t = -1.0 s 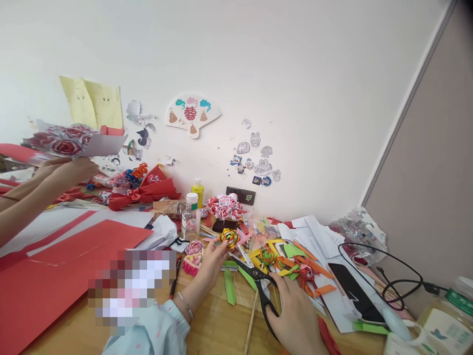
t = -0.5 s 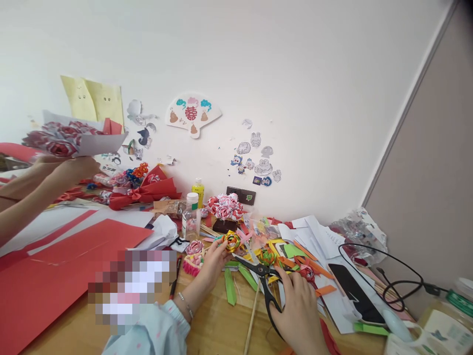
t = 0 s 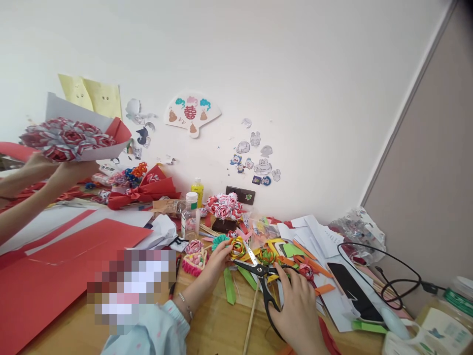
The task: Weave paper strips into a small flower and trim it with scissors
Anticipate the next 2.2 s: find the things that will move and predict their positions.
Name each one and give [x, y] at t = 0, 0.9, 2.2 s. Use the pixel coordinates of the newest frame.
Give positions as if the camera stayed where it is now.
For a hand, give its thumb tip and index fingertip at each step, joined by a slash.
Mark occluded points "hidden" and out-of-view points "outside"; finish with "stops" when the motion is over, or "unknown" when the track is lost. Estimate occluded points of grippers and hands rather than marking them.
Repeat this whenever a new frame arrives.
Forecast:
black-handled scissors: [262, 275] [262, 273] [243, 204]
multicolored woven paper flower: [237, 248] [237, 243] [226, 192]
left hand: [234, 246]/[236, 240] [229, 238]/[238, 240] [231, 243]/[240, 256]
right hand: [278, 299]/[276, 265] [279, 294]/[276, 266] [247, 212]/[251, 205]

